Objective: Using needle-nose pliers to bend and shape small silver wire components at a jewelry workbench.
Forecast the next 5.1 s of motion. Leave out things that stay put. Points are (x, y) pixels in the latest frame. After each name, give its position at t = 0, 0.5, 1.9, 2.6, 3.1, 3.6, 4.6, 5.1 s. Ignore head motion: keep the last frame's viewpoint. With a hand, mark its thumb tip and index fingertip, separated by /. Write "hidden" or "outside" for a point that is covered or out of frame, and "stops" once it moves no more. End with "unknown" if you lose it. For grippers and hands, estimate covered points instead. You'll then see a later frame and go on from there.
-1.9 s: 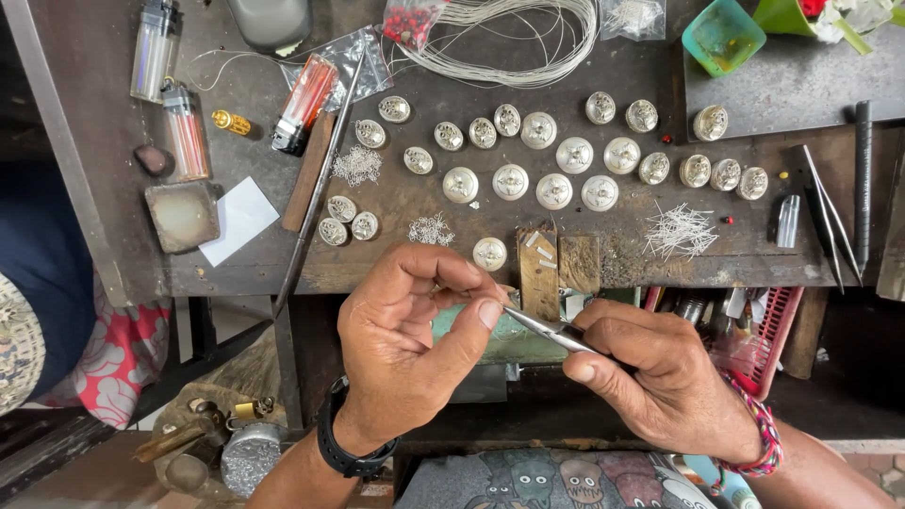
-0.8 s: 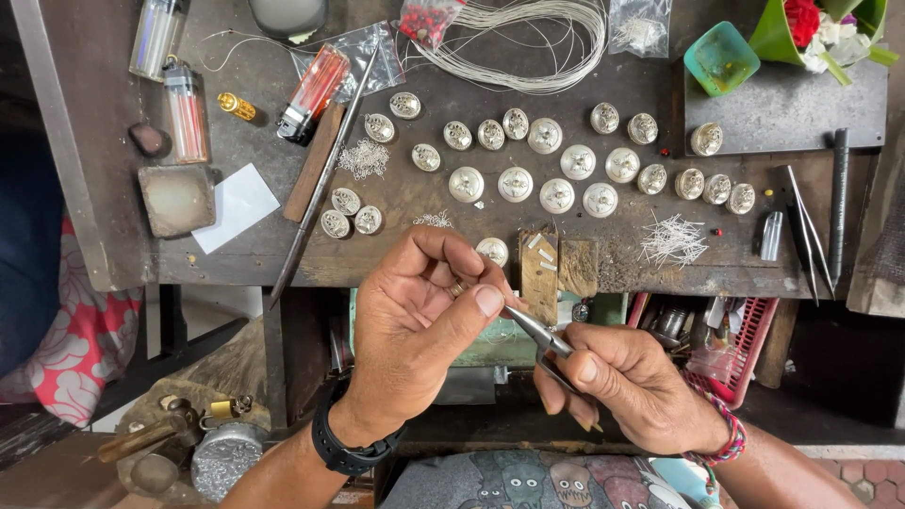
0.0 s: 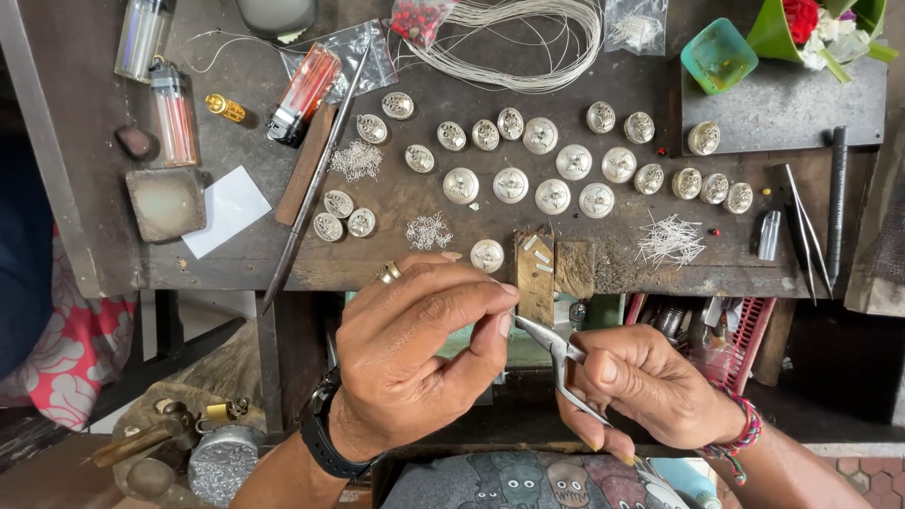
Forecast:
left hand: (501, 303)/(509, 297) (500, 308)/(503, 299) (489, 304)/(503, 302) (491, 299)/(504, 301) (492, 292)/(508, 296) (493, 296)/(512, 297) (504, 304)/(513, 305) (520, 312)/(520, 298)
right hand: (593, 363)/(607, 408) (587, 374)/(607, 404) (564, 370)/(566, 383) (559, 363)/(567, 357) (561, 361)/(569, 362) (569, 361)/(572, 374) (575, 362)/(574, 367) (583, 368)/(587, 373)

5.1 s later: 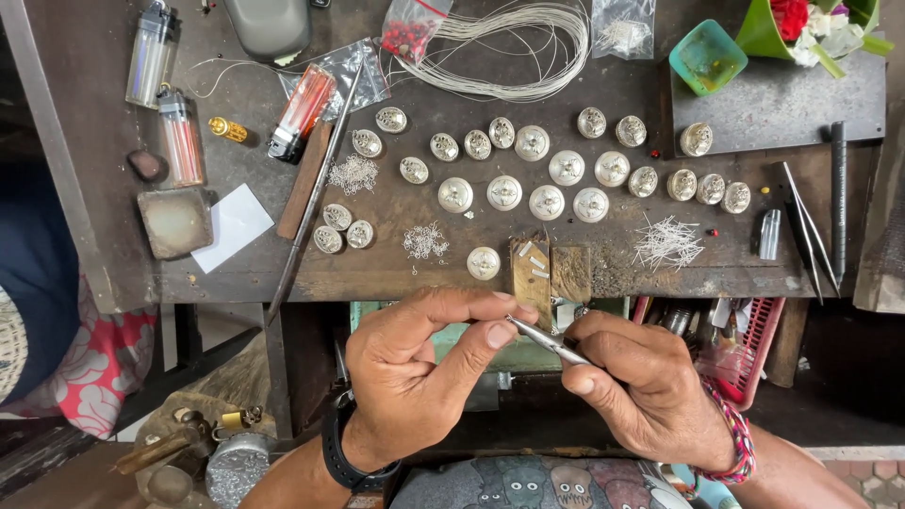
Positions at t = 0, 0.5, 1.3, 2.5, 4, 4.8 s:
steel needle-nose pliers: (561, 351) (559, 352) (555, 354) (640, 307) (810, 323) (697, 391)
small silver wire piece: (509, 317) (507, 316) (442, 308) hidden hidden hidden
left hand: (506, 321)/(506, 307) (506, 322)/(505, 312) (431, 286)/(424, 269) (411, 285)/(414, 276) (535, 352)/(506, 374) (506, 326)/(456, 370)
right hand: (574, 374)/(582, 380) (570, 377)/(585, 386) (566, 388)/(569, 382) (648, 351)/(622, 348) (797, 370)/(735, 354) (717, 442)/(694, 411)

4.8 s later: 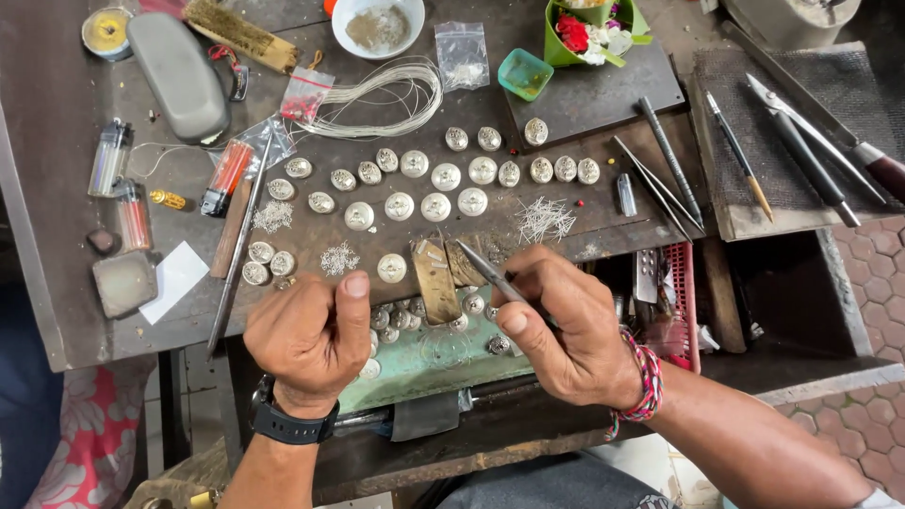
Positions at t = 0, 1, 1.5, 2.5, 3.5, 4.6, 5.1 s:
steel needle-nose pliers: (502, 286) (530, 256) (451, 331) (467, 341) (610, 116) (521, 217) (561, 246)
left hand: (358, 277)/(334, 332) (401, 305)/(365, 349) (392, 288)/(369, 324) (365, 275)/(361, 314) (438, 304)/(428, 318) (451, 263)/(438, 298) (446, 271)/(440, 243)
right hand: (510, 314)/(520, 313) (521, 283)/(531, 287) (471, 350)/(490, 329) (492, 336)/(502, 342) (573, 160)/(624, 156) (532, 226)/(547, 217) (505, 272)/(513, 255)

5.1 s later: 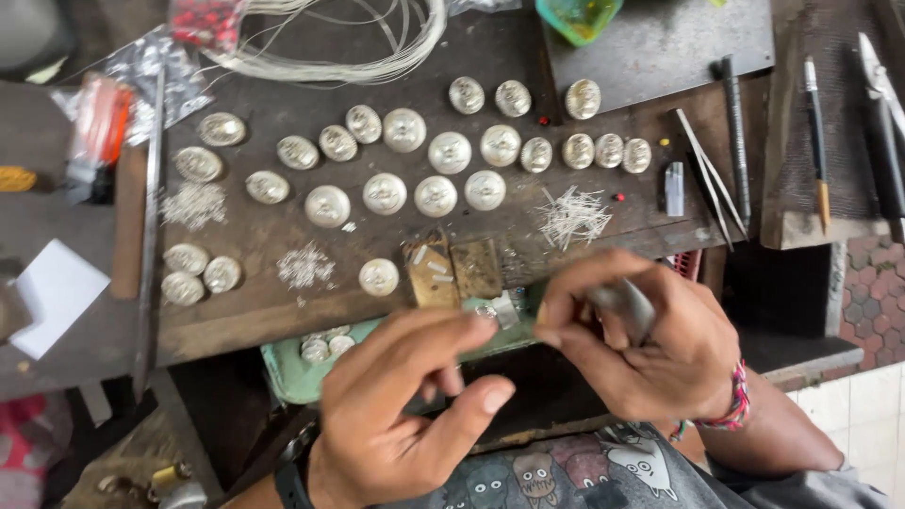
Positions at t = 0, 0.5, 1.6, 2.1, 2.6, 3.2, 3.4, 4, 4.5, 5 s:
steel needle-nose pliers: (625, 305) (617, 434) (472, 388) (468, 393) (469, 391) (474, 372) (467, 382) (465, 385) (469, 379) (469, 376)
left hand: (497, 383)/(482, 329) (494, 412)/(506, 389) (381, 380)/(389, 365) (383, 387)/(391, 372) (385, 393)/(393, 376) (373, 379)/(378, 354) (385, 377)/(383, 355) (393, 376)/(386, 351) (393, 374)/(392, 350) (390, 376)/(388, 357)
right hand: (543, 323)/(559, 308) (548, 399)/(531, 397) (497, 390)/(520, 418) (492, 407)/(522, 423) (490, 419)/(519, 429) (494, 407)/(518, 418) (492, 410)/(529, 423) (488, 410)/(522, 433) (492, 399)/(536, 414) (491, 409)/(518, 428)

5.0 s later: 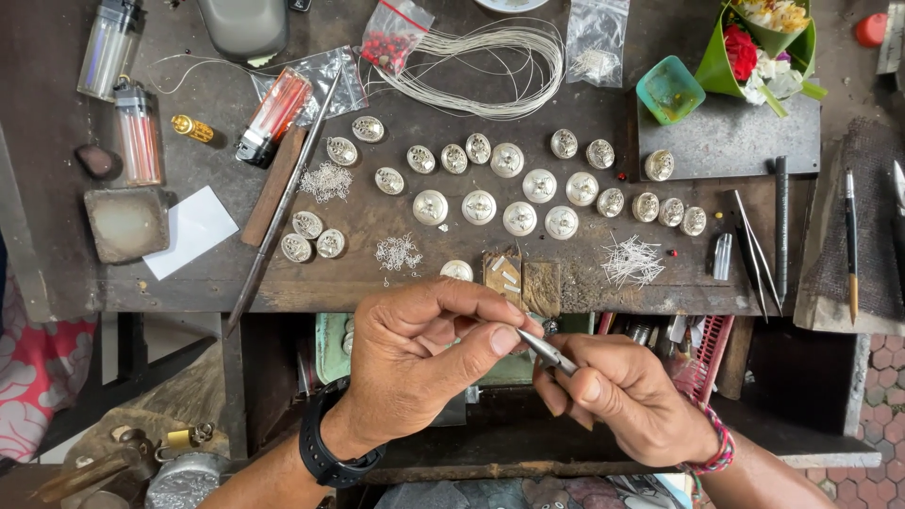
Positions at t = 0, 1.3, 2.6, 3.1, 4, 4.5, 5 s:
small silver wire piece: (518, 329) (522, 328) (523, 329) (522, 333) (519, 339) (523, 347) (527, 346)
left hand: (512, 337)/(514, 320) (514, 336)/(515, 318) (512, 339)/(513, 320) (517, 342)/(521, 325) (516, 352)/(517, 340) (513, 353)/(519, 336) (523, 354)/(524, 339)
right hand: (586, 382)/(588, 418) (591, 378)/(608, 410) (594, 385)/(598, 419) (594, 390)/(552, 431) (560, 388)/(571, 372) (596, 395)/(596, 435) (586, 396)/(597, 410)

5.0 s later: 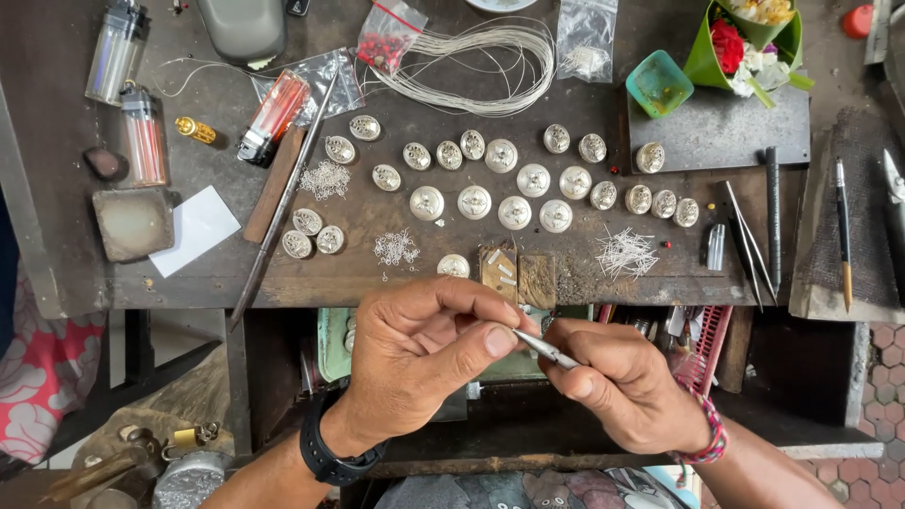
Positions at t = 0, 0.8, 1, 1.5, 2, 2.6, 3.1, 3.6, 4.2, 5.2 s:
steel needle-nose pliers: (557, 358) (557, 358) (562, 359) (557, 339) (556, 336) (567, 347) (582, 352) (569, 346) (553, 349) (556, 350)
left hand: (509, 336)/(509, 322) (508, 340)/(510, 322) (512, 340)/(514, 322) (512, 327)/(522, 309) (510, 327)/(518, 312) (503, 320)/(514, 316) (511, 325)/(540, 325) (516, 327)/(533, 314) (508, 325)/(516, 310) (515, 328)/(516, 311)
right hand: (572, 378)/(586, 395) (584, 378)/(577, 418) (590, 372)/(583, 421) (557, 366)/(571, 344) (549, 359)/(578, 343) (587, 369)/(602, 372) (605, 375)/(626, 382) (588, 370)/(606, 378) (562, 374)/(570, 375) (563, 373)/(579, 382)

